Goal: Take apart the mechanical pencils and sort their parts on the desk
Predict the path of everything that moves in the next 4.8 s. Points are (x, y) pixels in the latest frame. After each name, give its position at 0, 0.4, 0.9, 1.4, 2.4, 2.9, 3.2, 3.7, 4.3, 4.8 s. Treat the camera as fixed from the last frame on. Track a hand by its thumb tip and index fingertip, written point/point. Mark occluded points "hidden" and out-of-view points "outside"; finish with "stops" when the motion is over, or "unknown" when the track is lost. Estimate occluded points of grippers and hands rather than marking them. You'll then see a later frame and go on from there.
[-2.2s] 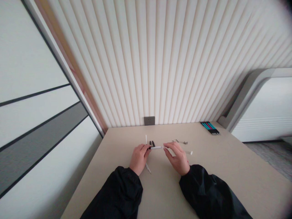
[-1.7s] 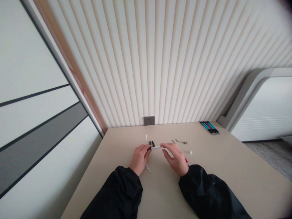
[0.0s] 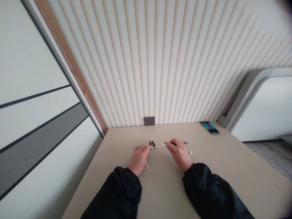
white pen barrel with black clip: (165, 145) (162, 149) (159, 153) (159, 153) (160, 154) stops
left hand: (149, 151)/(153, 148) (150, 153)/(155, 150) (154, 155)/(154, 153) (154, 155)/(153, 154) (155, 156)/(154, 155) (153, 153)/(153, 147) (153, 153)/(152, 153) (153, 153)/(154, 151) stops
right hand: (168, 147)/(165, 143) (165, 150)/(161, 146) (163, 153)/(158, 150) (163, 154)/(158, 151) (163, 155)/(160, 155) (163, 154)/(160, 153) (163, 154)/(160, 153) (163, 155)/(160, 154) stops

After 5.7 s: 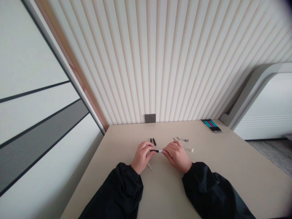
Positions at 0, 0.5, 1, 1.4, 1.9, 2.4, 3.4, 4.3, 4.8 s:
white pen barrel with black clip: (161, 151) (161, 145) (163, 145) (164, 144) (164, 145) (164, 146) (162, 146) (153, 151) (153, 156)
black pen grip section: (155, 151) (151, 147) (152, 146) (153, 146) (153, 147) (153, 148) (152, 147) (144, 140) (149, 141)
left hand: (155, 152)/(155, 151) (150, 147)/(150, 147) (151, 149)/(151, 146) (149, 147)/(150, 147) (150, 149)/(152, 148) (151, 149)/(152, 149) (150, 148)/(151, 149) (148, 144)/(151, 144) (152, 146)/(154, 151)
right hand: (163, 152)/(163, 153) (169, 146)/(167, 143) (172, 145)/(170, 146) (172, 144)/(171, 146) (173, 144)/(171, 147) (173, 144)/(171, 147) (171, 145)/(169, 148) (157, 161)/(159, 157) (152, 170)/(158, 164)

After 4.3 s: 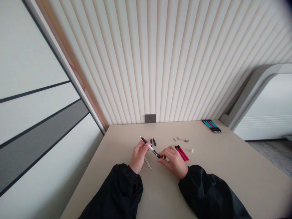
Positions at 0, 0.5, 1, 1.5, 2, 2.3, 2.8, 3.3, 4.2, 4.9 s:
white pen barrel with black clip: (153, 151) (153, 157) (153, 156) (150, 158) (151, 151) (151, 150) (151, 150) (153, 152) (154, 146) (153, 146)
black pen grip section: (144, 140) (149, 141) (148, 142) (148, 142) (155, 145) (156, 147) (156, 148) (157, 152) (164, 147) (163, 146)
small metal pen tip: hidden hidden hidden hidden hidden (178, 137) (164, 147) (162, 152) hidden hidden
left hand: (148, 145)/(151, 144) (152, 146)/(154, 151) (151, 146)/(152, 150) (151, 148)/(151, 152) (153, 150)/(153, 152) (153, 151)/(153, 150) (152, 151)/(153, 150) (153, 152)/(153, 152) (149, 148)/(149, 146) (147, 147)/(148, 145)
right hand: (157, 161)/(159, 158) (152, 171)/(158, 164) (153, 174)/(156, 164) (185, 140)/(184, 138) (186, 140)/(184, 141) (179, 137)/(178, 137) (166, 148)/(164, 146) (161, 153)/(160, 151) (168, 145)/(167, 152) (169, 145)/(167, 149)

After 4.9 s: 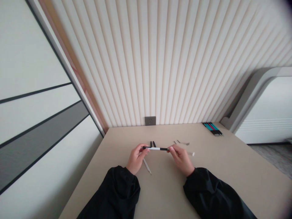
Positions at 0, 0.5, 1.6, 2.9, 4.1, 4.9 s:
left hand: (148, 149)/(148, 148) (147, 149)/(148, 147) (148, 149)/(148, 147) (144, 145)/(145, 142) (142, 145)/(147, 146) (147, 147)/(147, 147)
right hand: (170, 148)/(167, 152) (169, 150)/(167, 148) (168, 151)/(166, 155) (168, 151)/(166, 152) (169, 150)/(167, 155) (168, 154)/(167, 159)

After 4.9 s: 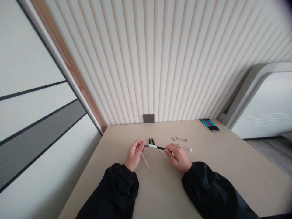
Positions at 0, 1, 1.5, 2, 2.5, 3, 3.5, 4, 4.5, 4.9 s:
white pen barrel with black clip: (151, 146) (201, 126) (204, 124) stops
black pen grip section: (161, 148) (206, 130) stops
thin white refill: (146, 162) (146, 162) (146, 162) (146, 162) (146, 162) (146, 162) (146, 162) (146, 162) (146, 162) (148, 146)
left hand: (145, 144)/(145, 144) (148, 146)/(151, 145) (151, 150)/(154, 150) (151, 150)/(154, 151) (150, 150)/(154, 151) (150, 150)/(154, 151) (148, 153)/(152, 151) (145, 151)/(145, 153) (147, 155)/(147, 154) (149, 152)/(149, 154)
right hand: (166, 151)/(165, 155) (208, 133)/(208, 136) (209, 132)/(210, 134) (210, 132)/(210, 134) (210, 130)/(211, 133) (210, 131)/(211, 134) (210, 130)/(212, 134) (170, 143)/(172, 148) (155, 149)/(152, 145) (156, 144)/(158, 146)

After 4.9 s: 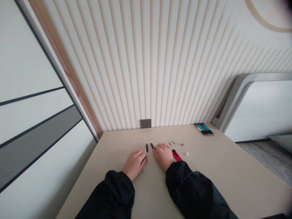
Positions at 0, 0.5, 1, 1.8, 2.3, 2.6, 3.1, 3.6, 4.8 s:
black pen grip section: (152, 146) (147, 151) (148, 154) (152, 156) (151, 156) (151, 155) (150, 156) (149, 155) (145, 151)
thin white refill: (146, 152) (146, 153) (148, 152) hidden hidden hidden hidden hidden (151, 155)
small metal spring: (170, 144) (170, 144) hidden hidden (156, 151) (155, 151) (154, 152) hidden hidden
left hand: (147, 158)/(147, 160) (147, 156)/(149, 153) (149, 157)/(151, 156) (152, 160)/(151, 159) (152, 160)/(150, 160) (151, 158)/(149, 158) (151, 159)/(150, 160) (150, 157)/(150, 158) (147, 154)/(147, 158)
right hand: (154, 149)/(156, 152) (152, 155)/(151, 155) (166, 143)/(164, 144) (168, 144)/(164, 142) (158, 149)/(156, 145) (157, 149)/(156, 148) (156, 151)/(155, 150) (155, 154)/(152, 151) (154, 161)/(151, 160)

